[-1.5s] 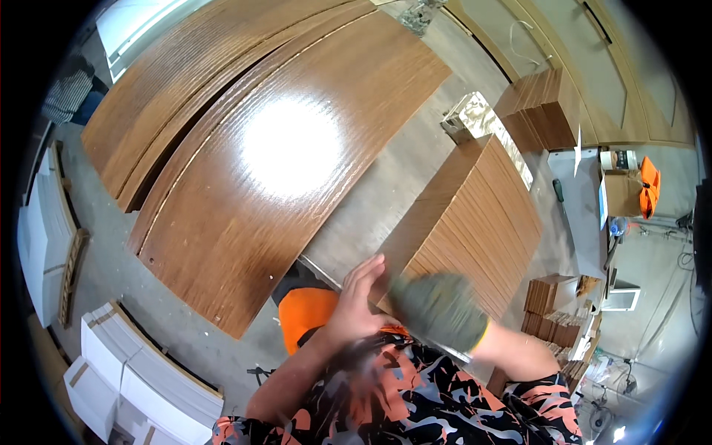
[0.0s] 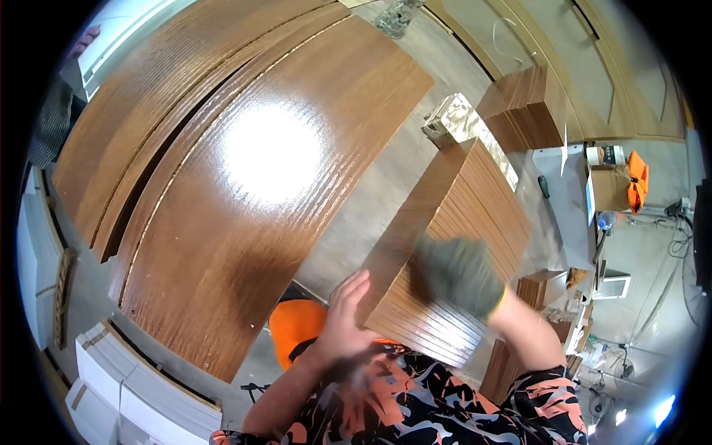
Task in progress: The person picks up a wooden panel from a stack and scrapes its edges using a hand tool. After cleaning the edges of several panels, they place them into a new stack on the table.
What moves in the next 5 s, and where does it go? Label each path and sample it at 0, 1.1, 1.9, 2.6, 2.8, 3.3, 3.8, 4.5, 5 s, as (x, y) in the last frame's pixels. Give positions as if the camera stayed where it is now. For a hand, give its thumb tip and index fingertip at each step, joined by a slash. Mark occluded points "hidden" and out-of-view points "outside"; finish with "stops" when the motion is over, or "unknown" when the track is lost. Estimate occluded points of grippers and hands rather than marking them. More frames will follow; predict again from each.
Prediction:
thin dark metal scraper blade: (409, 245) (392, 259) (375, 330) (378, 275) (378, 298) (400, 259) (468, 147) (472, 140) (471, 151)
left hand: (380, 327)/(369, 283) (394, 334)/(369, 282) (391, 329)/(372, 283) (392, 331)/(370, 284) (393, 331)/(372, 283) (391, 336)/(370, 285) (392, 337)/(371, 287) (392, 347)/(368, 289) (381, 326)/(368, 289)
right hand: (421, 277)/(426, 266) (409, 335)/(403, 309) (402, 340)/(393, 323) (402, 328)/(396, 299) (401, 338)/(394, 303) (432, 251)/(426, 239) (483, 172)/(476, 159) (489, 144)/(479, 135) (487, 174)/(482, 161)

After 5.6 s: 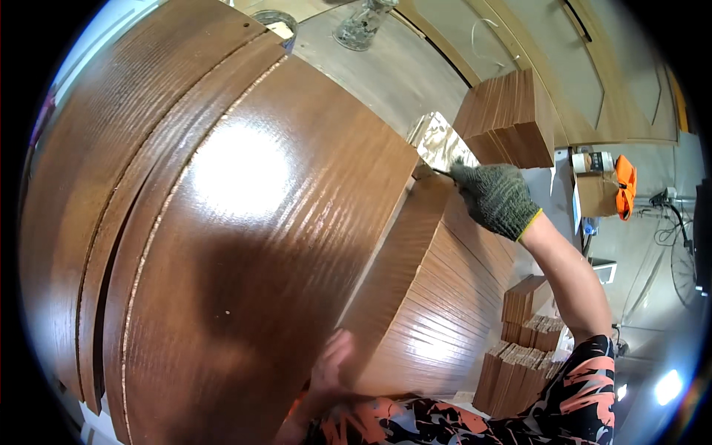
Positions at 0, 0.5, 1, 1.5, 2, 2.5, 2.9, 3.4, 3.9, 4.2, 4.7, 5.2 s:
thin dark metal scraper blade: (442, 172) (458, 171) (460, 168) (375, 368) (354, 404) (348, 422) (434, 246) (390, 302) (431, 211) (448, 204) (452, 178) (458, 170)
left hand: (378, 388)/(350, 344) (375, 383)/(349, 345) (361, 366)/(350, 345) (371, 373)/(350, 346) (376, 386)/(353, 339) (369, 370)/(356, 335) (372, 371)/(350, 335) (370, 377)/(343, 333) (356, 372)/(337, 332) (354, 375)/(337, 340) (361, 371)/(349, 340) (357, 371)/(342, 341)
right hand: (453, 203)/(445, 188) (485, 186)/(469, 169) (480, 190)/(471, 176) (437, 315)/(420, 296) (393, 416)/(389, 404) (380, 416)/(372, 399) (454, 272)/(450, 259) (422, 323)/(409, 306) (441, 239)/(435, 220) (456, 220)/(449, 202) (467, 201)/(463, 189) (473, 190)/(469, 178)

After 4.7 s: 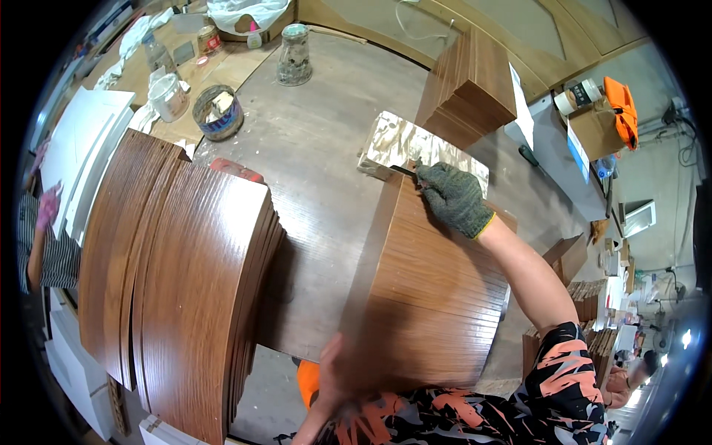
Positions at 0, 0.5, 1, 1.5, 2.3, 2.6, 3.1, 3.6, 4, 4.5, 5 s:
thin dark metal scraper blade: (403, 170) (408, 160) (404, 157) (363, 326) (356, 369) (354, 369) (373, 282) (353, 369) (344, 304) (347, 342) (366, 255)
left hand: (370, 370)/(347, 341) (364, 370)/(343, 343) (372, 373)/(346, 342) (374, 379)/(343, 343) (375, 367)/(346, 332) (379, 370)/(347, 334) (383, 373)/(348, 337) (376, 369)/(348, 338) (379, 371)/(349, 339) (378, 370)/(350, 340) (387, 374)/(348, 340)
right hand: (425, 186)/(418, 176) (429, 173)/(423, 163) (427, 172)/(423, 166) (394, 337)/(377, 322) (391, 395)/(377, 367) (389, 397)/(378, 367) (380, 349)/(381, 333) (393, 344)/(376, 338) (371, 333)/(366, 317) (380, 376)/(375, 356) (388, 280)/(383, 262)

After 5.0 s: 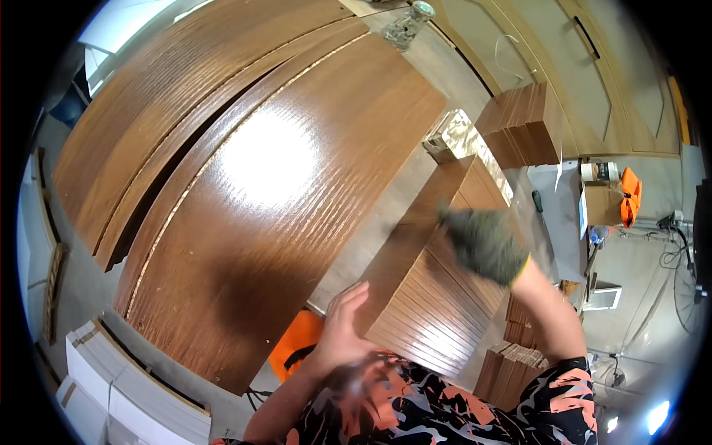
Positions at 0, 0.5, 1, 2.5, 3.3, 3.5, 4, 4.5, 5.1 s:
thin dark metal scraper blade: (434, 214) (409, 281) (469, 161) (385, 317) (374, 306) (383, 331) (471, 188) (439, 193) (497, 160)
left hand: (388, 342)/(368, 294) (388, 347)/(370, 296) (387, 346)/(367, 298) (384, 339)/(368, 297) (380, 336)/(366, 294) (384, 344)/(367, 294) (371, 347)/(359, 297) (359, 338)/(347, 302) (343, 328)/(337, 302)
right hand: (448, 241)/(446, 226) (459, 238)/(451, 227) (486, 176)/(477, 169) (433, 300)/(425, 284) (403, 363)/(390, 330) (409, 345)/(405, 326) (466, 206)/(465, 212) (467, 186)/(466, 186) (494, 170)/(494, 169)

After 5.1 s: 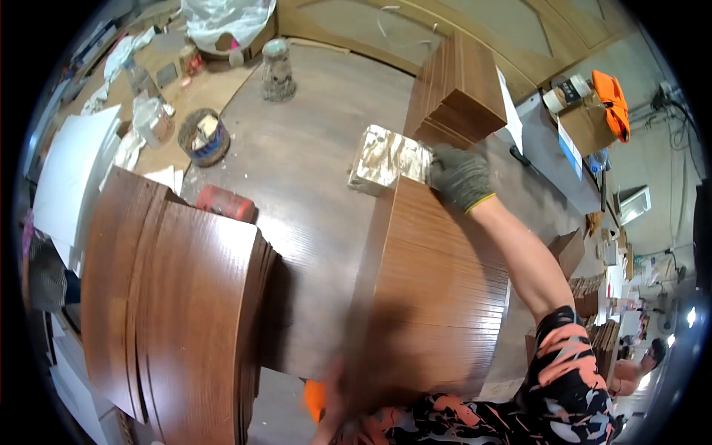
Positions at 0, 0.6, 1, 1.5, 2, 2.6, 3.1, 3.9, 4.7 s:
thin dark metal scraper blade: (428, 161) (513, 315) (503, 329) (502, 335) stops
left hand: (357, 381)/(339, 364) (386, 330)/(373, 303) (401, 320)/(395, 288) (405, 319)/(397, 287) (364, 381)/(328, 351) (378, 379)/(346, 351) (366, 370)/(345, 344) (380, 378)/(340, 338) (377, 383)/(342, 341)
right hand: (431, 173)/(432, 170) (510, 323)/(508, 324) (500, 330)/(508, 329) (421, 294)/(447, 252) (377, 233)/(405, 183) (359, 266)/(368, 241) (366, 407)/(360, 387) (411, 390)/(431, 357) (492, 368)/(477, 348)

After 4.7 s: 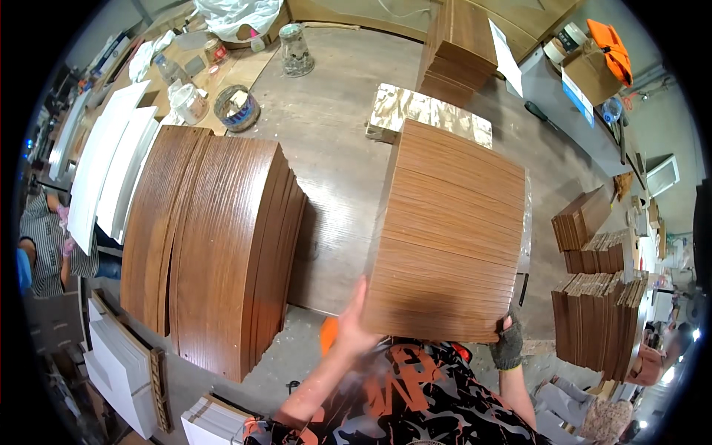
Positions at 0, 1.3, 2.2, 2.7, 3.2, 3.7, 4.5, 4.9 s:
left hand: (396, 324)/(363, 278) (393, 219)/(381, 202) (397, 179)/(386, 179) (400, 125)/(392, 131) (396, 139)/(389, 152) (383, 240)/(373, 245) (354, 270)/(349, 285) (349, 277)/(335, 272)
right hand: (511, 317)/(499, 298) (431, 316)/(436, 289) (429, 309)/(429, 294) (428, 312)/(430, 292) (432, 303)/(435, 290) (434, 303)/(438, 288) (413, 313)/(419, 280) (429, 294)/(432, 271)

